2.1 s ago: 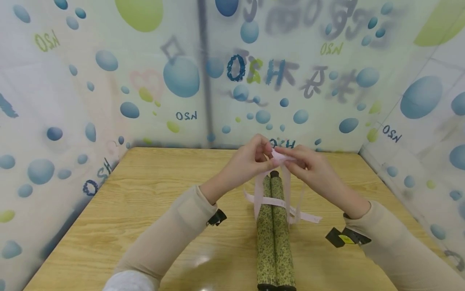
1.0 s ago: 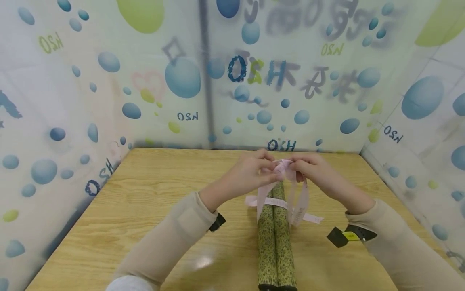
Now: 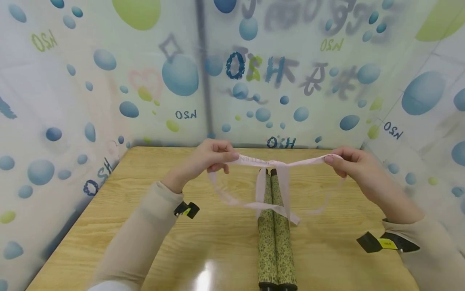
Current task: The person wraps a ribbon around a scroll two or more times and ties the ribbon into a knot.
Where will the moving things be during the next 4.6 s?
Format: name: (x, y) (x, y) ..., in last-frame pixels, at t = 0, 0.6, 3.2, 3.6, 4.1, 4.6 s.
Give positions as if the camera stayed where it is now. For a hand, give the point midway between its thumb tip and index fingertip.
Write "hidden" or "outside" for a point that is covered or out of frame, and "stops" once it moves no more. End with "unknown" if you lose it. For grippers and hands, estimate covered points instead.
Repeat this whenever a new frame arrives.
pink ribbon: (275, 166) (271, 179) (262, 209) stops
left hand: (230, 160) (196, 165) (180, 184) (234, 201) (229, 215) (233, 187)
right hand: (321, 161) (342, 175) (350, 209) (299, 206) (282, 215) (284, 213)

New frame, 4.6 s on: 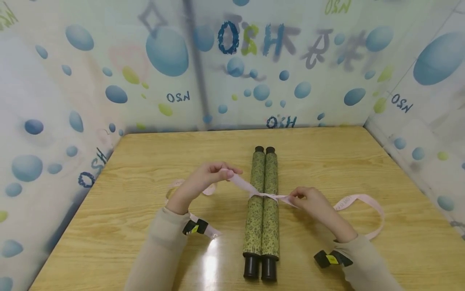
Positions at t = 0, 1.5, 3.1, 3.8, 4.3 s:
pink ribbon: (262, 196) (259, 194) (250, 189) stops
left hand: (230, 176) (238, 159) (231, 154) (232, 139) (242, 159)
right hand: (285, 199) (391, 205) (236, 163) (243, 148) (237, 154)

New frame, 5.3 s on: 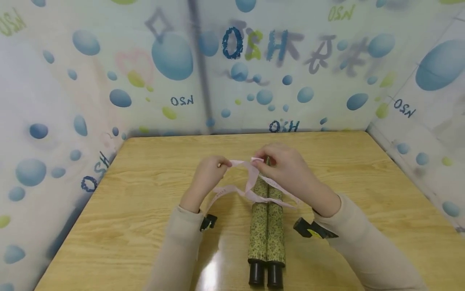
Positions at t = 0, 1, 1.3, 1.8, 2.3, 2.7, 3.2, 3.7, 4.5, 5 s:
pink ribbon: (254, 194) (257, 195) (260, 195) (255, 196) (253, 196) (252, 195) (252, 194) (250, 195) (253, 198) (262, 200)
left hand: (225, 166) (234, 190) (262, 211) (248, 183) (255, 174) (249, 171) (244, 167) (242, 167) (234, 164) (231, 165)
right hand: (248, 163) (251, 163) (251, 161) (250, 163) (248, 162) (236, 232) (235, 283) (231, 266) (347, 238) unknown

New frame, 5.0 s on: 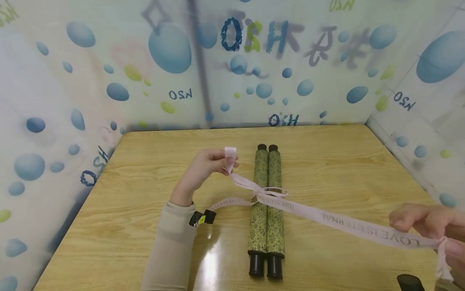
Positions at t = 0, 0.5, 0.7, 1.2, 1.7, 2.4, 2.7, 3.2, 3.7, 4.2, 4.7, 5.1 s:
pink ribbon: (262, 194) (262, 195) (262, 196) (261, 195) (262, 195) (265, 195) (265, 196) (266, 197) (266, 199) (268, 202) (276, 202) (271, 201)
left hand: (231, 159) (230, 161) (231, 161) (233, 161) (232, 161) (230, 164) (227, 166) (207, 185) (202, 198) (254, 200) (271, 200) (269, 195)

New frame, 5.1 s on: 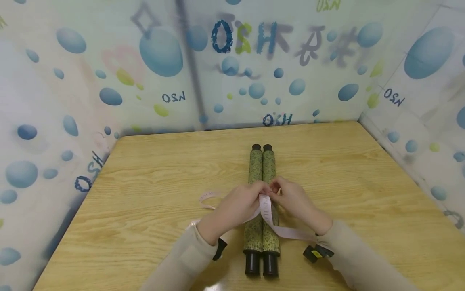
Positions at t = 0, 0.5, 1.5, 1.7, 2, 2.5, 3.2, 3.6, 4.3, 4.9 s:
pink ribbon: (265, 200) (270, 200) (267, 197) (266, 193) stops
left hand: (262, 194) (268, 195) (264, 188) (261, 184) (260, 183) (261, 187) (258, 191) stops
right hand: (265, 190) (264, 188) (265, 191) (265, 193) (267, 185) (267, 182) (263, 182) (267, 183) (275, 180) (283, 187)

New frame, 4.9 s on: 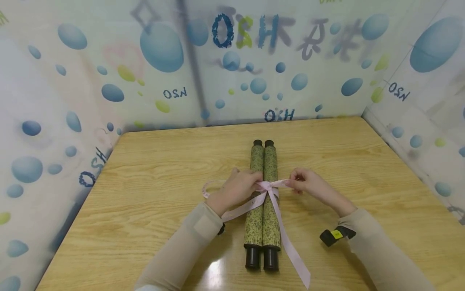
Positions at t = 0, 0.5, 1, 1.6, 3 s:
left hand: (257, 188) (258, 188) (256, 188) (228, 186) (203, 186)
right hand: (284, 183) (290, 173) (295, 173) (303, 181) (312, 194)

